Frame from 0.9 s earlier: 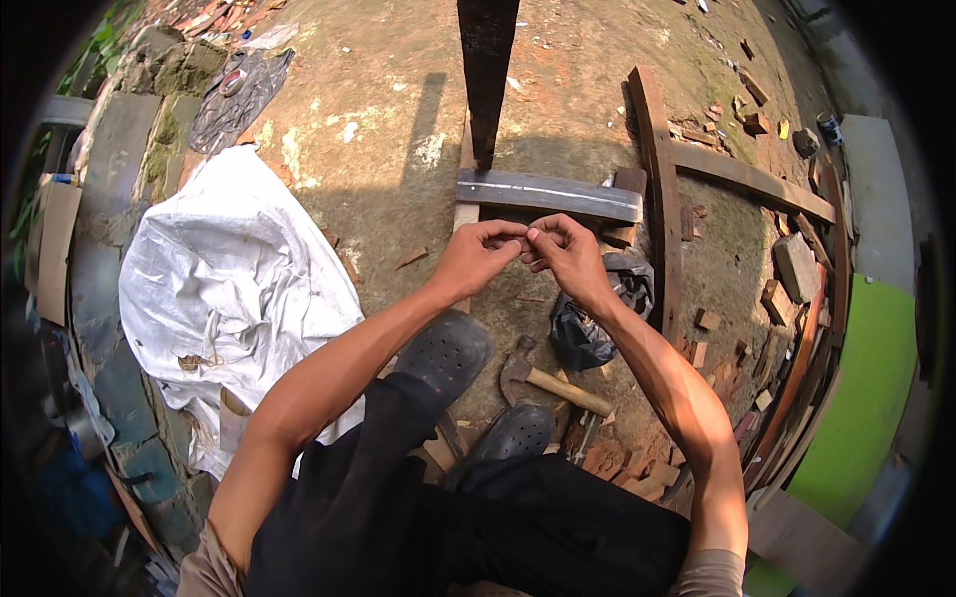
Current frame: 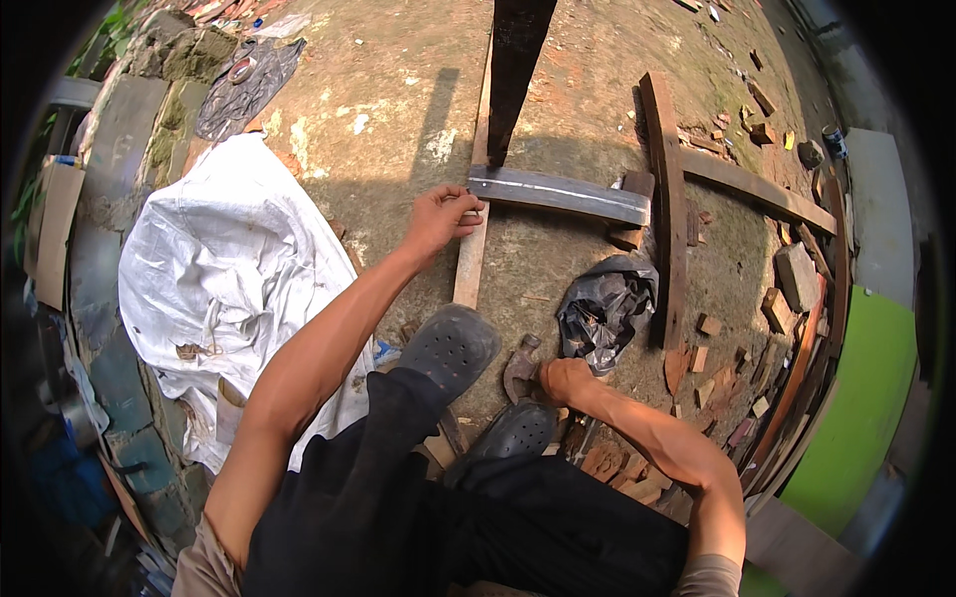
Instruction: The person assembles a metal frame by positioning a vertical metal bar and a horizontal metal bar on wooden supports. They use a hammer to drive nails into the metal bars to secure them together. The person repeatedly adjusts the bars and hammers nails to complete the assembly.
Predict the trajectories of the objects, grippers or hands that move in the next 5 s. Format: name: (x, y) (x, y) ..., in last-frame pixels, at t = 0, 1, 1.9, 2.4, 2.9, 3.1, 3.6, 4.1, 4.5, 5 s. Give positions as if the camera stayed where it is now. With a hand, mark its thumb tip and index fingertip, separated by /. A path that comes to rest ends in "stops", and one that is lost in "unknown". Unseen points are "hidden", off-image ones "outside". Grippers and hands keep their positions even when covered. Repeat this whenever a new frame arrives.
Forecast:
claw hammer with wooden handle: (535, 375) (529, 371) (545, 209) (483, 153) (487, 162) (490, 161) (478, 152) (475, 153) (470, 146) (476, 157)
small metal nails: (476, 201) (471, 162) (482, 171) (466, 171) (471, 170) (472, 169) (472, 172) (477, 173) stops
left hand: (473, 195)/(474, 200) (480, 167)/(476, 162) (486, 179)/(483, 170) stops
right hand: (543, 378)/(549, 376) (536, 387)/(544, 373) (552, 232)/(563, 206) (499, 184)/(514, 165) (505, 188)/(522, 171) (507, 185)/(524, 170) (498, 178)/(514, 159) (494, 179)/(512, 157) (495, 173)/(508, 145) (497, 185)/(509, 151)

